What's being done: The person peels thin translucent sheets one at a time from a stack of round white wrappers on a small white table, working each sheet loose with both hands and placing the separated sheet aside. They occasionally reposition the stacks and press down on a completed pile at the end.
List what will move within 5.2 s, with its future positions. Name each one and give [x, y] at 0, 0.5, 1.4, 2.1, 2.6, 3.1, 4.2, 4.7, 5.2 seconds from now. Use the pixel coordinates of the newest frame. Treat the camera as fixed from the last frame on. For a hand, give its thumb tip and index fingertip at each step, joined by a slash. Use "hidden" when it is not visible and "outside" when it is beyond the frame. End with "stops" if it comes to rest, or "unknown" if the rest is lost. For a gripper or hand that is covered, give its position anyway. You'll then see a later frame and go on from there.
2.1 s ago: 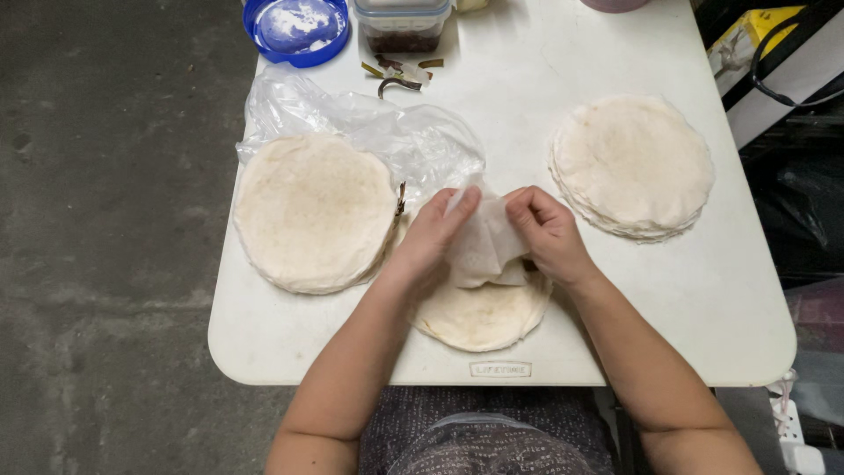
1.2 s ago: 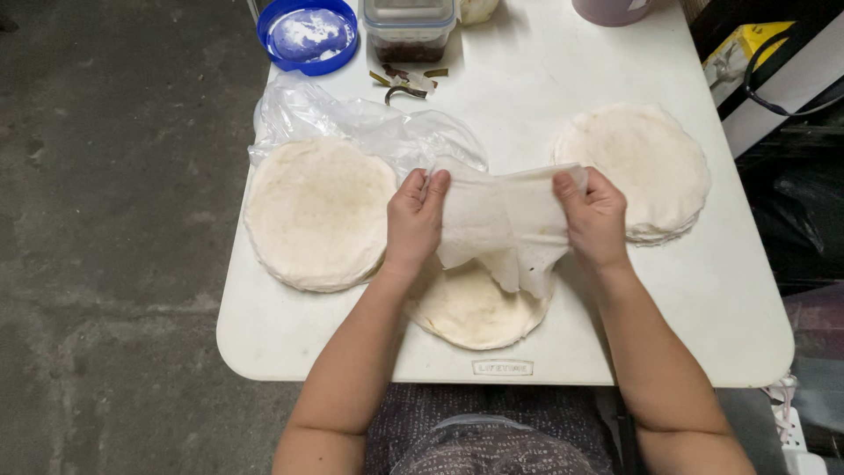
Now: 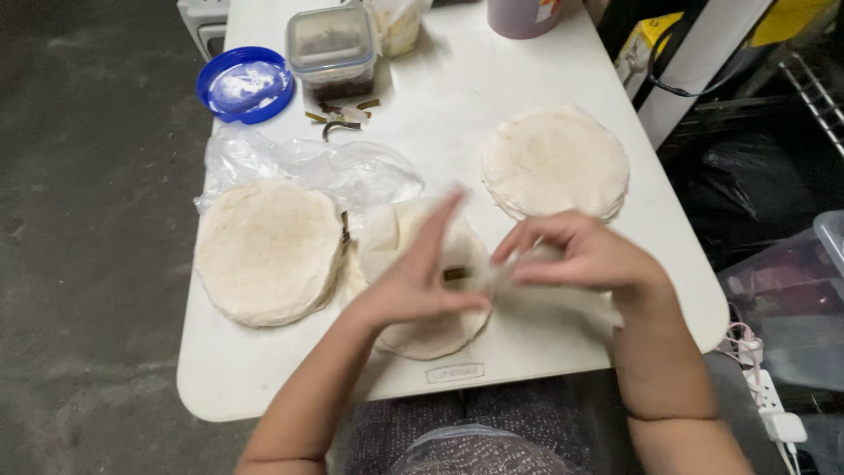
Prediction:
thin translucent round wrapper: [554, 288] [548, 253] [550, 155] [551, 164] [552, 164] [541, 166] [555, 163] hidden hidden
thin translucent round wrapper: [402, 237] [402, 237] [402, 237] [402, 237] [402, 237] [402, 237] [515, 181] [570, 155] [560, 166]
left hand: [484, 304]/[456, 192] [531, 239]/[522, 229] [506, 125]/[526, 117] [513, 171]/[493, 112] [554, 196]/[549, 150] [553, 258]/[557, 203] [497, 180]/[489, 140] [532, 118]/[531, 83] [508, 141]/[523, 113]
right hand: [521, 276]/[520, 266] [592, 264]/[589, 239] [573, 125]/[586, 109] [589, 146]/[614, 103] [590, 152]/[620, 111] [541, 145]/[556, 103] [549, 163]/[554, 149] [615, 106]/[637, 84] [597, 138]/[605, 126]

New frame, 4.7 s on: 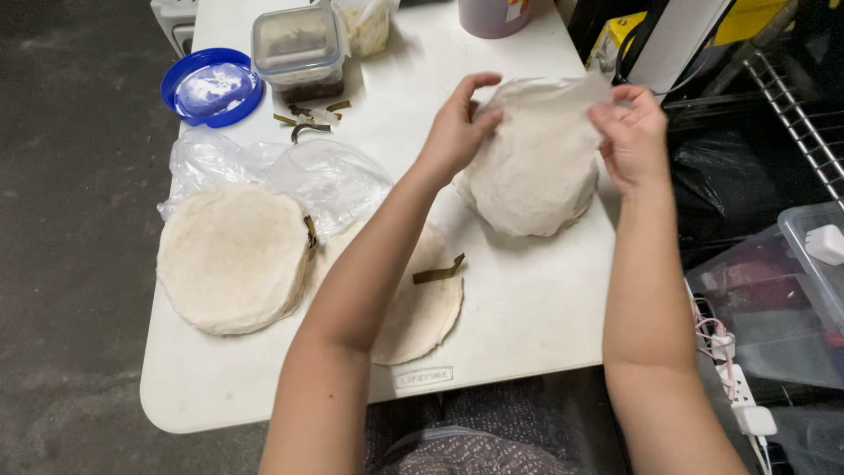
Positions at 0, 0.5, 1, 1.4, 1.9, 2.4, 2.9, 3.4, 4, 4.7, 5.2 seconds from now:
thin stack of round white wrappers: [398, 293] [398, 293] [398, 293] [398, 293] [398, 293] [398, 293] [398, 293] [398, 293] [407, 264] [398, 266] [395, 263]
dark green leaf strip: [439, 273] [439, 273] [439, 273] [439, 273] [454, 268] [410, 253] [327, 109] [318, 111] stops
left hand: [503, 118]/[502, 82] [483, 141]/[497, 112] [473, 143]/[486, 110] [485, 166]/[490, 127] [469, 299]/[456, 274] [414, 221]/[413, 219] [317, 85]/[296, 73] [408, 217]/[403, 198] [418, 245]/[416, 234] [419, 246]/[422, 250] [415, 247]/[424, 247]
right hand: [585, 105]/[607, 82] [570, 136]/[578, 125] [564, 131]/[578, 103] [561, 142]/[595, 102] [485, 201]/[484, 189] [463, 271]/[456, 255] [456, 274]/[451, 256] [463, 263]/[466, 236] [466, 192]/[469, 198] [432, 244]/[432, 235] [431, 260]/[442, 253]

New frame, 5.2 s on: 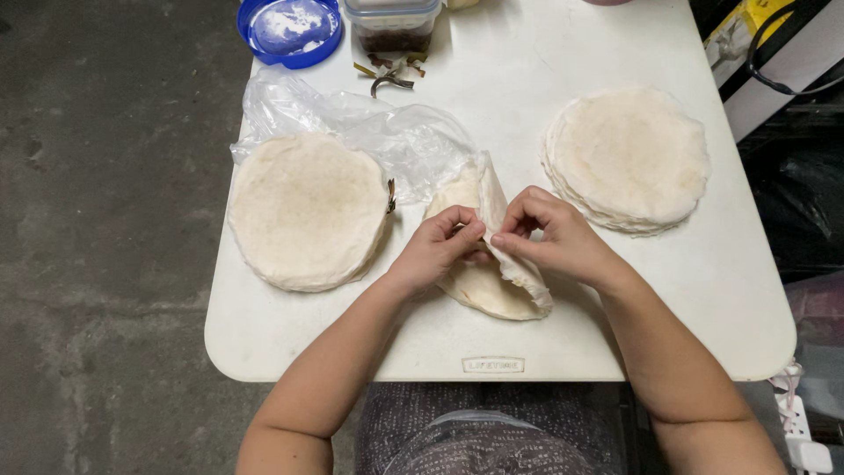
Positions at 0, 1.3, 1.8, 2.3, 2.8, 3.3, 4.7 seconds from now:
thin stack of round white wrappers: [489, 244] [525, 227] [521, 238] [517, 237] [515, 238] [509, 240] [493, 212]
left hand: [479, 225]/[486, 226] [478, 218]/[478, 211] [486, 239]/[474, 200] [450, 229]/[446, 200] [445, 230]/[446, 198] [458, 235]/[445, 200] [451, 209]/[434, 176]
right hand: [498, 242]/[508, 236] [574, 172]/[564, 172] [477, 231]/[488, 238] [474, 226]/[484, 234] [470, 227]/[480, 235] [465, 236]/[480, 233] [479, 212]/[480, 212]

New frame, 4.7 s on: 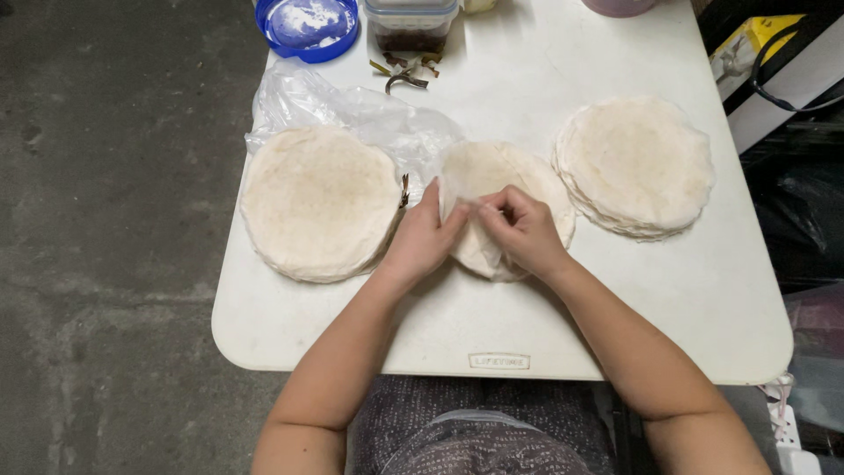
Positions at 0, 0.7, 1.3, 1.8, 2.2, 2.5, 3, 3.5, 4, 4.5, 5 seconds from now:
thin stack of round white wrappers: [504, 210] [498, 215] [508, 227] [498, 239] [497, 237] [497, 236] [498, 252] [492, 244] [493, 255] [491, 249] [495, 260]
left hand: [458, 208]/[442, 176] [452, 210]/[450, 202] [463, 220]/[457, 172] [459, 206]/[457, 179] [464, 209]/[460, 172] [453, 213]/[453, 192] [474, 222]/[469, 205] [460, 212]/[455, 204] [468, 205]/[460, 204] [468, 218]/[452, 188] [475, 219]/[468, 202]
right hand: [484, 213]/[486, 213] [512, 207]/[516, 210] [484, 219]/[489, 213] [499, 218]/[507, 213] [502, 206]/[504, 203] [509, 202]/[518, 203] [483, 230]/[500, 215] [510, 213]/[519, 208] [500, 207]/[518, 214] [517, 201]/[527, 203] [503, 218]/[515, 201]

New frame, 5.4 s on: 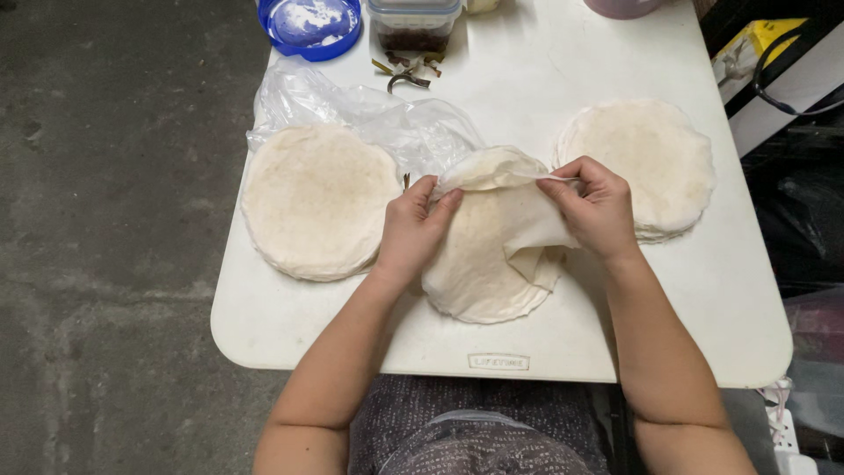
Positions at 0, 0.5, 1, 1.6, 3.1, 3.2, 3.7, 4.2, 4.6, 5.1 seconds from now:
thin stack of round white wrappers: [491, 241] [494, 270] [495, 257] [493, 248] [471, 252] [471, 252] [470, 255] [466, 252] [507, 238] [497, 249]
left hand: [459, 196]/[453, 192] [470, 210]/[460, 205] [463, 198]/[450, 216] [452, 192]/[454, 205] outside outside/[490, 471] [514, 256]/[516, 198] [489, 213]/[477, 194] [540, 253]/[513, 199] [516, 224]/[500, 208]
right hand: [542, 182]/[549, 184] [514, 217]/[517, 213] [516, 208]/[522, 209] [527, 219]/[534, 192] [529, 191]/[542, 176] [531, 193]/[544, 178] [544, 256]/[568, 259] [528, 251]/[541, 240] [550, 207]/[577, 206] [526, 233]/[541, 212]

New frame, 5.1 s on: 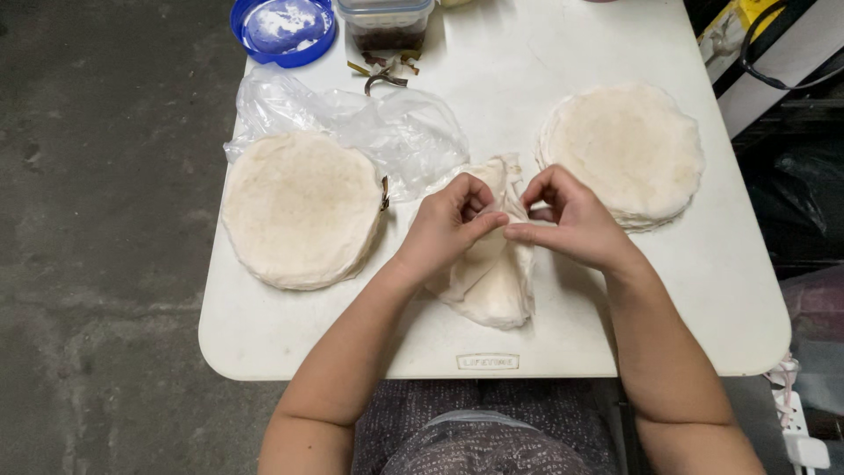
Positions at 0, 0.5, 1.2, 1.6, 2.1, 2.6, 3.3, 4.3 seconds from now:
left hand: [504, 220]/[487, 204] [492, 200]/[490, 188] [487, 212]/[480, 189] [490, 211]/[490, 188] [505, 211]/[492, 199] [481, 191]/[469, 192] [472, 189]/[456, 193] [469, 188]/[457, 175]
right hand: [515, 228]/[529, 206] [526, 221]/[541, 223] [518, 239]/[525, 229] [509, 221]/[521, 215] [525, 217]/[505, 186] [518, 209]/[524, 194] [524, 207]/[540, 198] [523, 226]/[524, 206]

